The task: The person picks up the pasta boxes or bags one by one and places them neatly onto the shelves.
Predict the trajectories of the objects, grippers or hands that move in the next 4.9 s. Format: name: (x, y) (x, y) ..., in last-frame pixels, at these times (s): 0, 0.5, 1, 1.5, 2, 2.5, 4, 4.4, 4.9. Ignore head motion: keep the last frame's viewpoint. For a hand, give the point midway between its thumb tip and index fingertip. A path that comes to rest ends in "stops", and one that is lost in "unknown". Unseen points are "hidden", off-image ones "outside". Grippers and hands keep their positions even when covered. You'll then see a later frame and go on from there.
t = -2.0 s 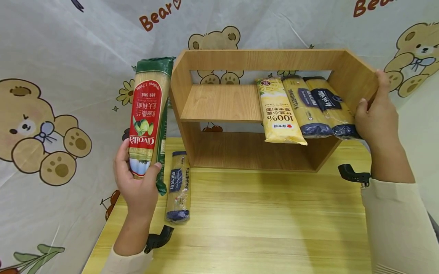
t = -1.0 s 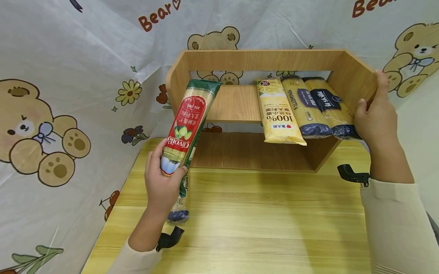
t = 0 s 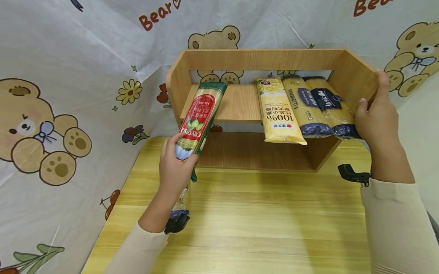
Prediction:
green and red spaghetti bag: (199, 124) (204, 117) (209, 112) (213, 116) (213, 117) (212, 118) (238, 109) (247, 107) (249, 107)
left hand: (188, 143) (195, 131) (202, 119) (210, 121) (209, 138) (209, 146) (245, 134) (254, 131) (257, 130)

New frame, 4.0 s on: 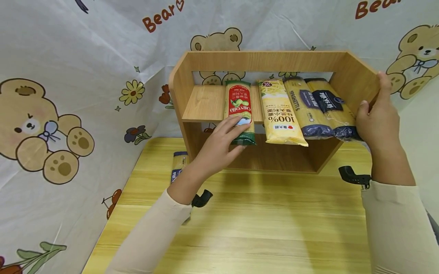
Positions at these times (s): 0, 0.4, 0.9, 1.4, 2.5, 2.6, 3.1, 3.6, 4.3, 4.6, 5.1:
green and red spaghetti bag: (239, 110) (248, 108) stops
left hand: (246, 135) (255, 132) (259, 131) (256, 131) (227, 141) (225, 143) (211, 150) (201, 162) (187, 175) (182, 182) (179, 190)

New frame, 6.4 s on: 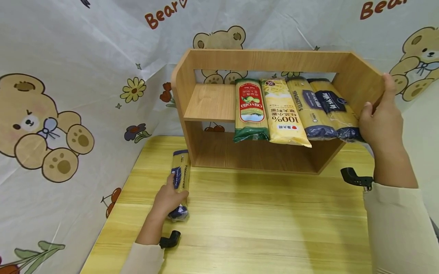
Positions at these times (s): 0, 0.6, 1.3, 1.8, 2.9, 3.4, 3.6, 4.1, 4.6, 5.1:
clear and navy spaghetti bag: (180, 184) (178, 181) (177, 178) (174, 171) (167, 159) (166, 153) (167, 152) (178, 149) (189, 143) (201, 138)
left hand: (176, 183) (173, 180) (171, 179) (169, 174) (165, 168) (165, 167) (166, 168) (176, 166) (183, 158) (194, 151)

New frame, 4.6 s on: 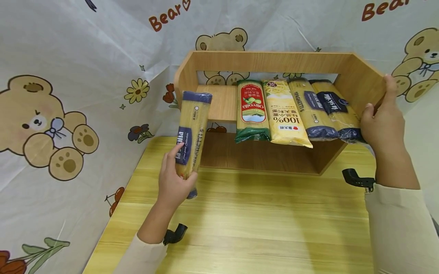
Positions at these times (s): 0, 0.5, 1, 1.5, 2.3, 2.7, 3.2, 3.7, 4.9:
clear and navy spaghetti bag: (191, 142) (202, 137) (207, 130) (212, 121) (219, 113) (221, 116) (219, 117) (221, 114) (225, 109)
left hand: (186, 158) (196, 150) (202, 140) (208, 128) (218, 110) (218, 113) (219, 131) (223, 139) (228, 128)

